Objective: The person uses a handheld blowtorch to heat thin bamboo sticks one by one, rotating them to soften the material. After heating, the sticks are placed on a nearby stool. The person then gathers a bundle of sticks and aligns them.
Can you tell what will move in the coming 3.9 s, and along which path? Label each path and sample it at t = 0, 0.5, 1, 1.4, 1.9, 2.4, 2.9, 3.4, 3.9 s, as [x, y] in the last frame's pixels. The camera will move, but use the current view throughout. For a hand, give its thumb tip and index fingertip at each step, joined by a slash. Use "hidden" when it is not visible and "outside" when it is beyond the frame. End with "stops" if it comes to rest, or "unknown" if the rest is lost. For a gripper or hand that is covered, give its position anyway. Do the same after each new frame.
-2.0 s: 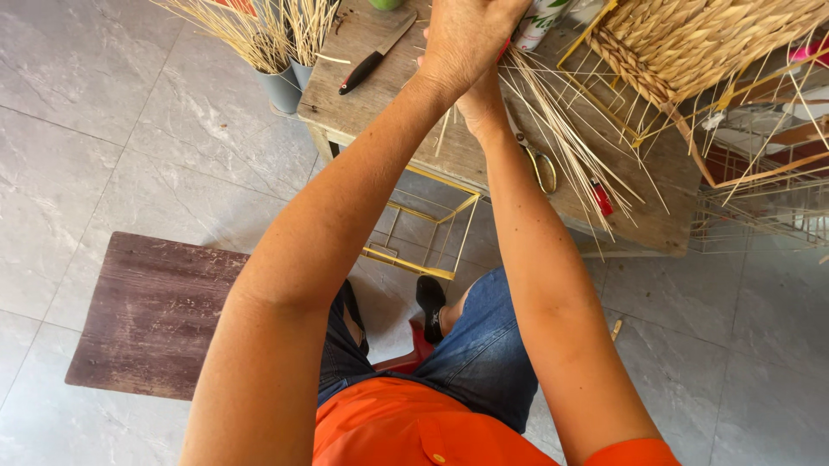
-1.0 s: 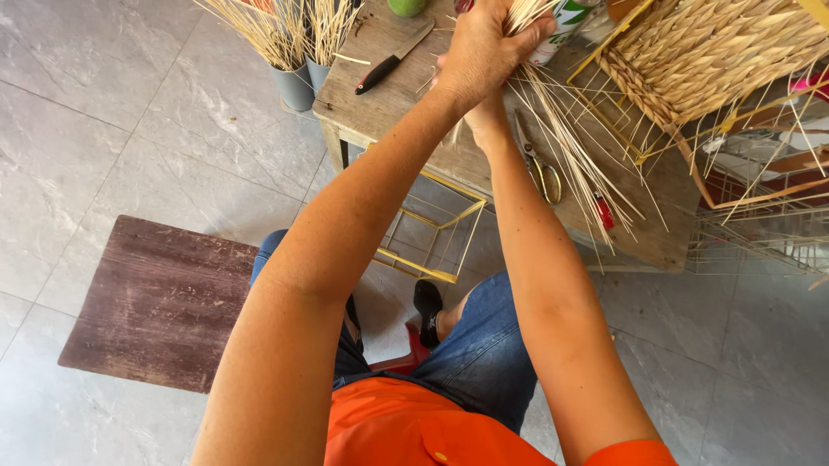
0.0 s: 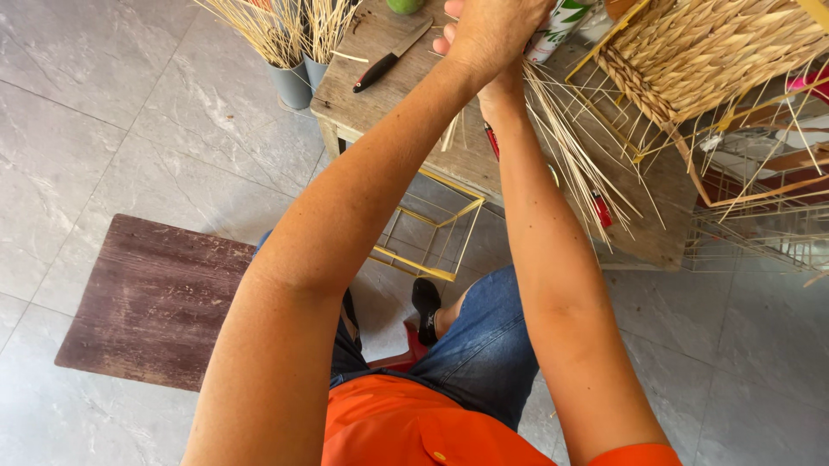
bundle of thin bamboo sticks: [484, 45] [445, 89] [93, 199] [44, 339] [82, 367] [126, 334] [183, 270] [182, 236] [217, 243]
yellow wire basket frame: [420, 224] [420, 224] [404, 241] [409, 223] [409, 232] [346, 195] [184, 121] [260, 79] [265, 91]
right hand: [450, 34]/[457, 10] [422, 74]/[418, 77] [407, 327]/[404, 309] [445, 274]/[453, 274] [442, 279]/[432, 289] [398, 237]/[389, 244] [270, 150]/[263, 164] [292, 100]/[292, 112] [276, 177]/[262, 158]

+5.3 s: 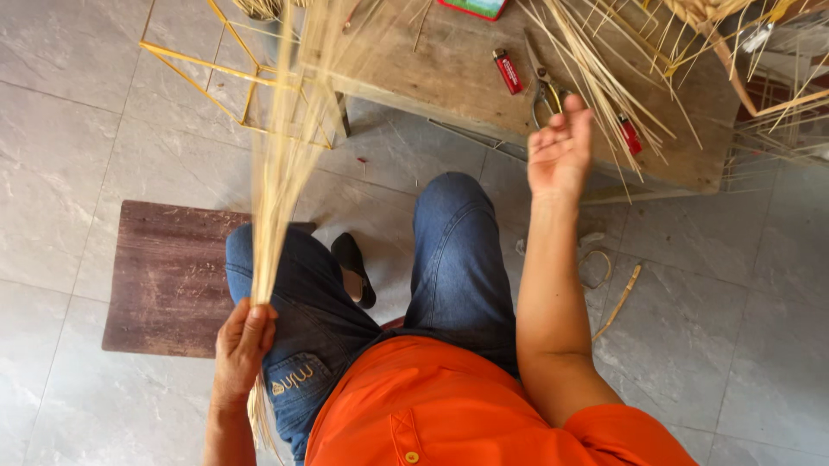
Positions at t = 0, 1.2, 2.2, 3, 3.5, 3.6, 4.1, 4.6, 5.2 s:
bundle of thin bamboo sticks: [266, 265] [251, 236] [252, 213] [254, 225] [234, 226] [235, 222] [254, 236] [280, 267] [230, 222]
single thin bamboo strip: hidden hidden outside [537, 9] [526, 43] [412, 86] [316, 256] [240, 241] [180, 257]
left hand: [260, 305]/[275, 316] [253, 282]/[272, 288] [255, 270]/[275, 275] [252, 276]/[273, 281] [232, 261]/[255, 267] [233, 258]/[259, 262] [240, 267]/[250, 234] [265, 291]/[261, 260] [222, 253]/[217, 230]
right hand: [590, 110]/[573, 100] [433, 47]/[437, 47] outside outside [566, 85]/[567, 72] [459, 157]/[453, 154] [367, 275]/[361, 270] [191, 216]/[200, 207] [196, 212]/[184, 216]

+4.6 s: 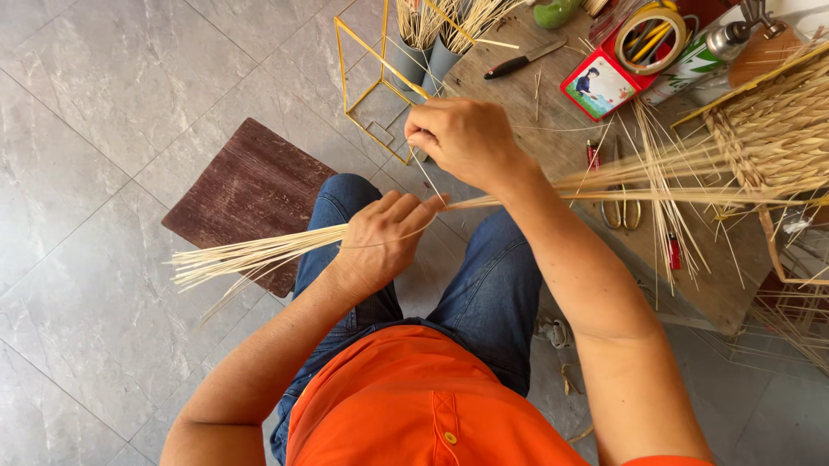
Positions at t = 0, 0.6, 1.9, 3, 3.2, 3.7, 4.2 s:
bundle of thin bamboo sticks: [447, 207] [416, 160] [425, 159] [424, 155] [427, 158] [411, 157] [441, 175]
single thin bamboo strip: [425, 175] [432, 150] [434, 185] [429, 185] [442, 181] [407, 198] [431, 190]
left hand: [416, 222]/[441, 193] [392, 179]/[400, 161] [419, 172]/[416, 176] [424, 169]/[418, 163] [425, 173]/[420, 169] [411, 171]/[406, 163] [440, 194]/[437, 175]
right hand: [408, 138]/[417, 135] [475, 124]/[468, 122] [445, 193]/[444, 185] [420, 197]/[420, 208] [464, 181]/[452, 194] [421, 202]/[418, 223] [426, 183]/[410, 180]

